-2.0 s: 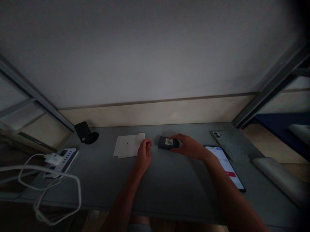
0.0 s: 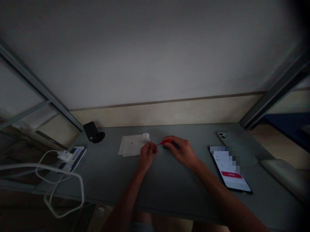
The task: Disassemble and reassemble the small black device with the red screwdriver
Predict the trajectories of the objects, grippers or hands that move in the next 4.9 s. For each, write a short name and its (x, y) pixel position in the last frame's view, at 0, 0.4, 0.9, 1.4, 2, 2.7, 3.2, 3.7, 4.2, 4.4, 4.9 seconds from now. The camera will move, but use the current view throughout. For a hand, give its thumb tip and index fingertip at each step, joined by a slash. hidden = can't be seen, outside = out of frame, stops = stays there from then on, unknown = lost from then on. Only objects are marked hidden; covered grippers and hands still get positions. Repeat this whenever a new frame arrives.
red screwdriver: (166, 142) (165, 142) (175, 134) (172, 135) (165, 130) (165, 130) (162, 130) (166, 128) stops
left hand: (152, 143)/(156, 150) (154, 141)/(157, 148) (167, 136)/(169, 138) (164, 137)/(169, 138) (164, 139)/(167, 138) (164, 138)/(168, 139) (163, 138)/(167, 139) stops
right hand: (165, 144)/(162, 142) (166, 144)/(162, 142) (175, 134)/(173, 133) (172, 136)/(170, 134) (165, 131)/(160, 131) (165, 129)/(160, 128) (160, 131)/(156, 127) (162, 129)/(162, 127) (164, 129)/(160, 128) (165, 128)/(160, 125) (166, 127)/(161, 126)

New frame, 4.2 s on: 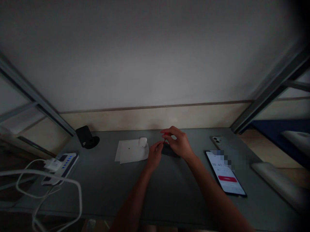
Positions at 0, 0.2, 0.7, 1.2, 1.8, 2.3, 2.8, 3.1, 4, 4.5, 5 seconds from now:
small black rectangular device: (169, 151) (169, 151) (169, 151) (169, 151) (169, 151) (169, 151) (169, 151) (169, 151) (169, 151) (169, 151) (179, 147)
red screwdriver: (167, 135) (166, 134) (165, 135) (186, 149) (189, 148) (197, 133) (190, 135) (190, 136) (190, 136) (189, 137) (186, 138)
tiny black screw: (129, 149) (129, 149) (129, 149) hidden hidden hidden hidden (180, 142) (179, 141) hidden hidden
left hand: (163, 143)/(166, 143) (163, 143)/(167, 144) (163, 143)/(166, 141) (128, 149)/(130, 147) (137, 146)/(137, 148) (178, 137)/(180, 141) (178, 142)/(179, 143) (178, 143)/(179, 144) (179, 142)/(177, 143) (182, 145)/(181, 144) (184, 149)/(185, 146)
right hand: (165, 135)/(161, 134) (166, 134)/(161, 131) (167, 133)/(162, 132) (179, 154)/(178, 143) (189, 148)/(183, 142) (199, 131)/(194, 129) (195, 132)/(194, 130) (198, 131)/(195, 130) (197, 134)/(197, 133) (189, 138)/(189, 136) (185, 140)/(183, 137)

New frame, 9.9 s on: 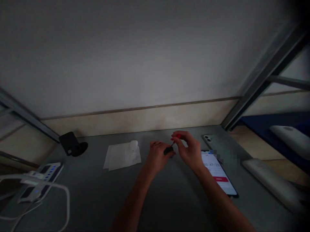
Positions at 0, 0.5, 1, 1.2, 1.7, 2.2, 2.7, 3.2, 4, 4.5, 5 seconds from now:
small black rectangular device: (168, 150) (168, 150) (154, 148) (156, 150) (160, 150) (160, 154) (163, 154) (161, 158) (168, 160) (162, 158) (161, 158)
red screwdriver: (177, 138) (174, 138) (173, 145) (172, 150) (173, 150) (172, 153) (180, 149) (181, 151) (196, 146) (161, 141) (160, 143)
left hand: (175, 152)/(173, 149) (174, 153)/(173, 148) (156, 148)/(153, 141) (157, 150)/(153, 143) (154, 149)/(152, 145) (160, 158)/(158, 148) (162, 158)/(162, 151) (153, 152)/(157, 151) (159, 163)/(159, 159) (158, 159)/(158, 155) (159, 161)/(160, 158)
right hand: (175, 139)/(174, 136) (174, 138)/(172, 134) (171, 140)/(167, 141) (169, 142)/(165, 143) (168, 153)/(168, 144) (169, 151)/(167, 147) (182, 147)/(182, 143) (182, 147)/(181, 143) (195, 142)/(196, 139) (160, 140)/(159, 137) (160, 144)/(160, 141)

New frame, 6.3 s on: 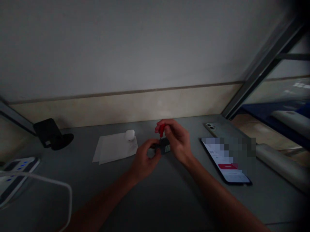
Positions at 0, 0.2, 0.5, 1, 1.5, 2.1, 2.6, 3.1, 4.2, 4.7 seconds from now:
red screwdriver: (161, 130) (162, 132) (161, 133) (161, 134) (162, 134) (162, 132) (163, 133) (163, 132) (170, 129) (166, 132)
left hand: (159, 150)/(162, 145) (159, 150)/(162, 145) (158, 151)/(162, 146) (159, 150)/(161, 146) (159, 150)/(161, 145) (158, 150)/(161, 145) (158, 150)/(161, 145) (158, 150)/(161, 145) (156, 147)/(157, 147) (153, 146)/(154, 147)
right hand: (164, 127)/(158, 126) (165, 130)/(157, 131) (161, 135)/(157, 130) (162, 136)/(154, 131) (162, 136)/(155, 133) (161, 135)/(155, 130) (164, 133)/(155, 130) (163, 134)/(155, 129) (171, 127)/(168, 125) (166, 129)/(163, 127)

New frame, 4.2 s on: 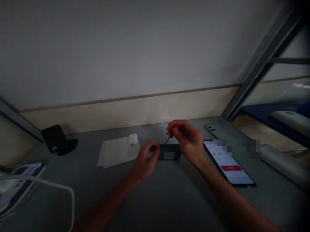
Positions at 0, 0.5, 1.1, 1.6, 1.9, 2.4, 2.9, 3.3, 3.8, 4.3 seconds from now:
red screwdriver: (172, 131) (168, 135) (172, 132) (169, 136) (171, 134) (183, 130) (178, 131) (177, 133) (175, 134) (176, 135)
left hand: (159, 150)/(160, 150) (156, 148)/(157, 150) (125, 142)/(127, 144) (96, 185)/(97, 184) (96, 182)/(98, 186) (125, 150)/(126, 148) (163, 149)/(164, 144) (162, 149)/(163, 145) (162, 149)/(164, 145) (163, 149)/(166, 144)
right hand: (173, 129)/(170, 127) (168, 132)/(166, 130) (173, 129)/(170, 128) (170, 134)/(166, 133) (172, 132)/(167, 131) (181, 127)/(177, 125) (176, 130)/(173, 129) (176, 130)/(174, 129) (173, 133)/(168, 132) (175, 132)/(168, 135)

